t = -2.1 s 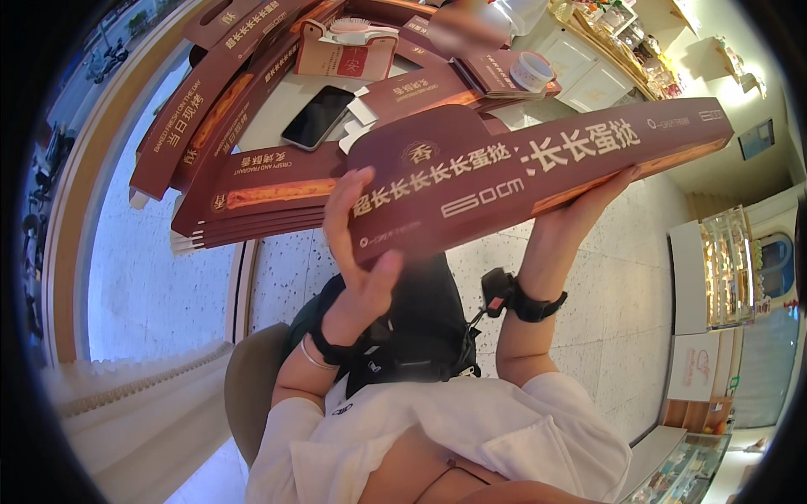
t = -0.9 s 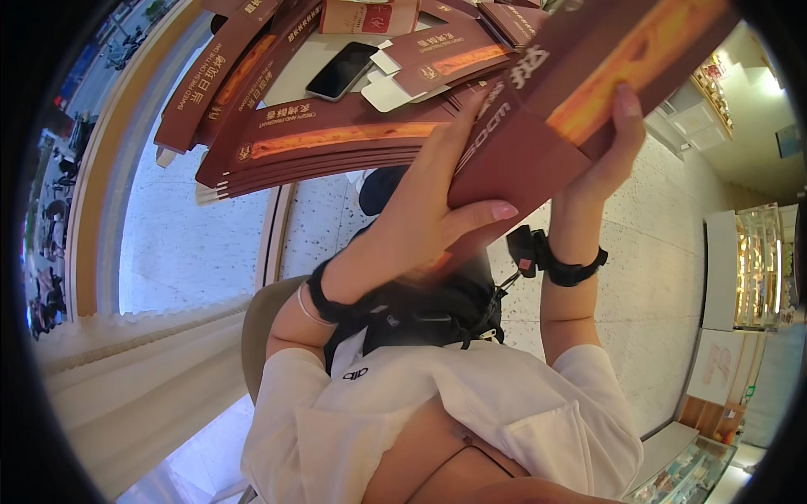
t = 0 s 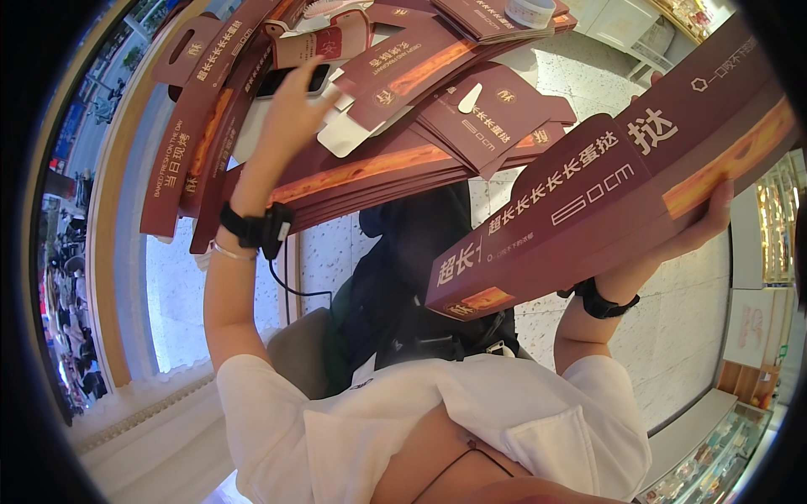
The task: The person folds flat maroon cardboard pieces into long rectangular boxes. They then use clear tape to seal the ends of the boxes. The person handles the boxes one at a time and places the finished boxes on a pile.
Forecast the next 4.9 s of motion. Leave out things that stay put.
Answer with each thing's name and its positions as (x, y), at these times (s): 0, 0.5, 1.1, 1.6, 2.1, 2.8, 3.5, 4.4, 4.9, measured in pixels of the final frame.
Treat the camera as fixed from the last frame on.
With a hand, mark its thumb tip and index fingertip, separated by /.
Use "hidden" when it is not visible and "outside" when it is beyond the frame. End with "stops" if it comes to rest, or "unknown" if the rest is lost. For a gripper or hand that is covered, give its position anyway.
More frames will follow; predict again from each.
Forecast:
long maroon box: (649, 176) (646, 184) (643, 185) (556, 74) (492, 67) (544, 165) (459, 172) (349, 285) (325, 291)
maroon box sleeve with handle: (561, 208) (570, 221) (563, 228) (483, 200) (434, 225) (407, 203) (335, 159) (273, 258) (253, 254)
flat maroon cardboard piece with white tabs: (403, 60) (390, 57) (342, 63) (333, 70) stops
left hand: (342, 89)/(317, 58) (320, 121)/(344, 88) (248, 130)/(269, 96) (456, 289)/(425, 194) (426, 277)/(402, 217) (404, 268)/(365, 213) (235, 220)/(288, 194) (166, 288)/(164, 245) (160, 280)/(179, 219)
right hand: (724, 183)/(696, 116) (723, 194)/(695, 124) (712, 185)/(675, 118) (620, 80)/(597, 41) (493, 100)/(547, 44) (710, 138)/(669, 75) (710, 267)/(713, 151) (607, 270)/(593, 239) (532, 357)/(513, 308)

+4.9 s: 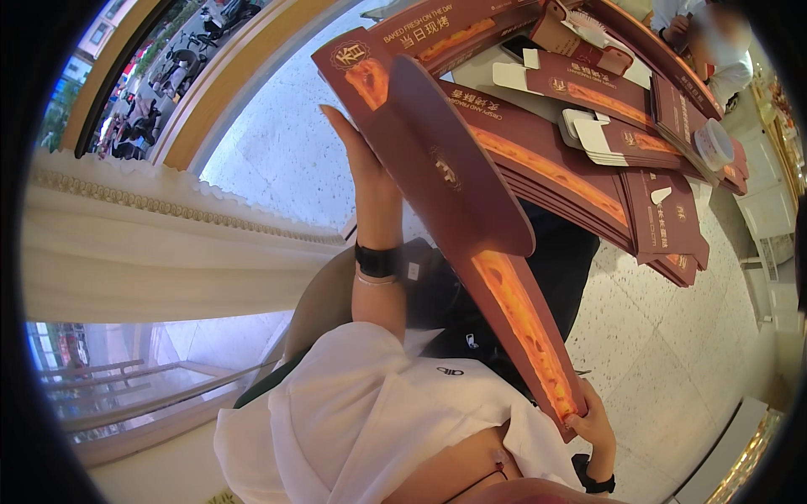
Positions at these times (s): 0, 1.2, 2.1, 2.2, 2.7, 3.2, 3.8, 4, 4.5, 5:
long maroon box: (479, 246) (503, 234) (502, 274) (499, 263) (501, 244) (513, 245) (535, 291) (483, 266) (535, 276) (594, 209)
maroon box sleeve with handle: (441, 164) (526, 202) (548, 275) (552, 278) (560, 297) (574, 288) (564, 259) (442, 195) (430, 204) (632, 180)
left hand: (324, 106)/(384, 75) (399, 118)/(439, 101) (391, 112)/(421, 104) (397, 112)/(425, 105) (408, 111)/(434, 106) (408, 99)/(436, 96) (384, 111)/(395, 86) (294, 144)/(316, 113) (290, 188)/(315, 158) (365, 178)/(371, 160)
right hand: (560, 421)/(569, 373) (573, 283)/(579, 233) (561, 302)/(561, 281) (564, 304)/(564, 283) (574, 321)/(572, 303) (588, 313)/(589, 290) (585, 303)/(583, 288) (695, 364)/(698, 331) (627, 386)/(636, 335) (729, 354)/(734, 324)

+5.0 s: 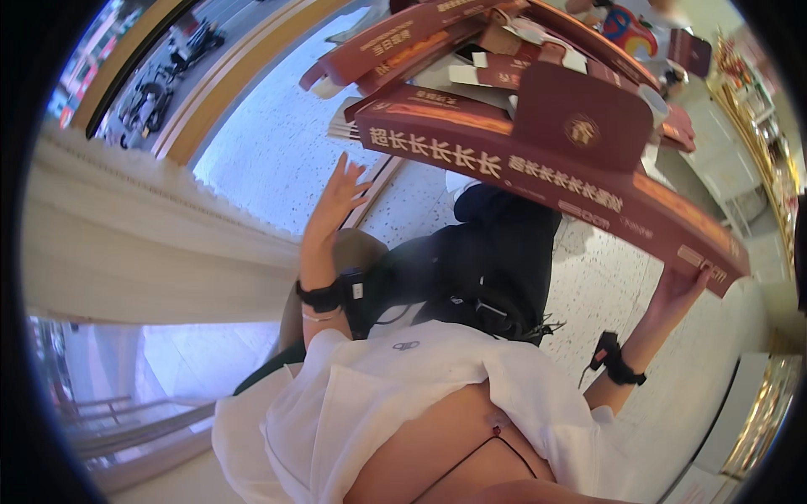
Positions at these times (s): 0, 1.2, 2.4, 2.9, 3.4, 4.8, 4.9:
long maroon box: (549, 176) (242, 337) (502, 218) (555, 254) (517, 277) (511, 289) (511, 289)
maroon box sleeve with handle: (577, 145) (317, 296) hidden hidden (450, 239) hidden hidden
roll of clear tape: (653, 105) (653, 105) (650, 105) (621, 125) (472, 200) (506, 219) (506, 220)
right hand: (707, 271)/(704, 247) (443, 100)/(425, 69) (650, 114)/(657, 101) (639, 148)/(636, 151) (514, 208)/(496, 203) (555, 209)/(539, 220) (555, 209)/(539, 221)

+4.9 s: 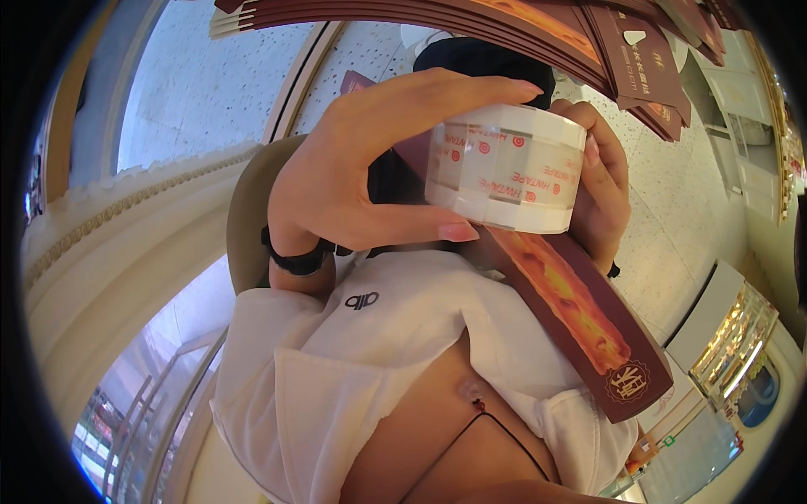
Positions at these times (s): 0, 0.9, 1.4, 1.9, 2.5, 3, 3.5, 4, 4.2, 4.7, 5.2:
roll of clear tape: (506, 168) (511, 141) (514, 151) (632, 86) (659, 61) stops
clear tape strip with white ends: hidden hidden (425, 67) (485, 54) (527, 98) (537, 100) (538, 99) (543, 103) (545, 105) (567, 116) (563, 118)
left hand: (457, 257)/(507, 91) (459, 146)/(450, 126) (367, 35)/(380, 34) (436, 24)/(458, 36) (492, 59)/(508, 74) (503, 63)/(513, 71) (502, 64)/(515, 71) (507, 69)/(520, 77) (510, 72)/(522, 78) (537, 101)/(532, 73) (546, 122)/(554, 106)
right hand: (589, 141)/(556, 146) (586, 132)/(557, 134) (593, 138)/(565, 149) (645, 114)/(642, 113) (634, 94)/(631, 85) (561, 127)/(557, 122) (560, 124)/(555, 119) (561, 124)/(559, 125) (560, 125)/(558, 124) (566, 128)/(568, 124) (556, 129)/(561, 125)

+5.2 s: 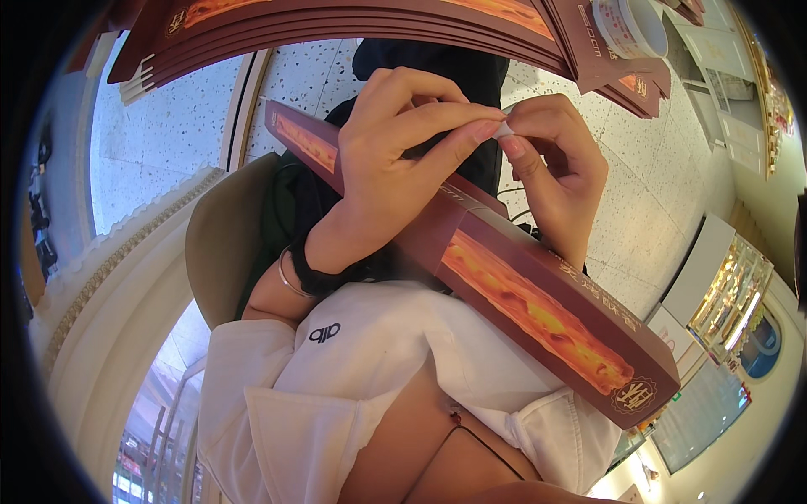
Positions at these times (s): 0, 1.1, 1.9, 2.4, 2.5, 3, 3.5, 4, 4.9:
long maroon box: (464, 252) (464, 252) (464, 252) (497, 270) (503, 262) (475, 183) (277, 292) (221, 389) (281, 400)
maroon box sleeve with handle: (435, 224) (435, 224) (435, 224) (405, 181) hidden hidden hidden hidden hidden
clear tape strip with white ends: (503, 123) (495, 98) (502, 107) (634, 129) (690, 172) (761, 289) hidden outside (472, 499)
left hand: (481, 131)/(488, 112) (477, 123)/(476, 92) (502, 156)/(494, 121) (499, 322)/(587, 262) (483, 301)/(575, 233) (464, 252)/(533, 127) (206, 443)/(62, 329) unknown
right hand: (496, 137)/(501, 132) (519, 132)/(518, 123) (522, 144)/(528, 142) (647, 165)/(640, 161) (691, 205)/(686, 196) (740, 352)/(737, 318) (737, 435)/(771, 395) (682, 454)/outside (693, 409)/outside

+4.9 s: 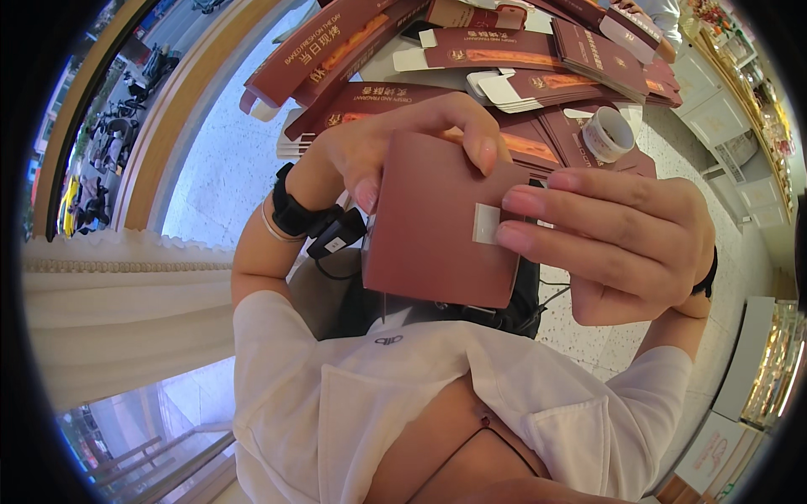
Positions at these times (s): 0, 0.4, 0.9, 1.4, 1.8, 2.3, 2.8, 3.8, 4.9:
long maroon box: (441, 220) (424, 220) (419, 221) (432, 222) (430, 238) (419, 242) (434, 178) (451, 132) (484, 113)
clear tape strip with white ends: (498, 227) (508, 213) (485, 213) (475, 221) (477, 243) (456, 242) (479, 175) (509, 90) (533, 94)
left hand: (331, 189)/(452, 148) (321, 161)/(426, 130) (328, 189)/(436, 139) (344, 210)/(468, 150) (333, 224)/(453, 169) (319, 198)/(432, 155) (440, 130)/(507, 76) (468, 180)/(486, 16) (499, 138)/(503, 23)
right hand: (594, 229)/(518, 228) (586, 220)/(531, 228) (583, 244)/(566, 231) (579, 243)/(515, 214) (580, 260)/(522, 231) (547, 249)/(568, 269) (509, 201)/(523, 208) (548, 146)/(552, 131) (586, 86)/(571, 47)

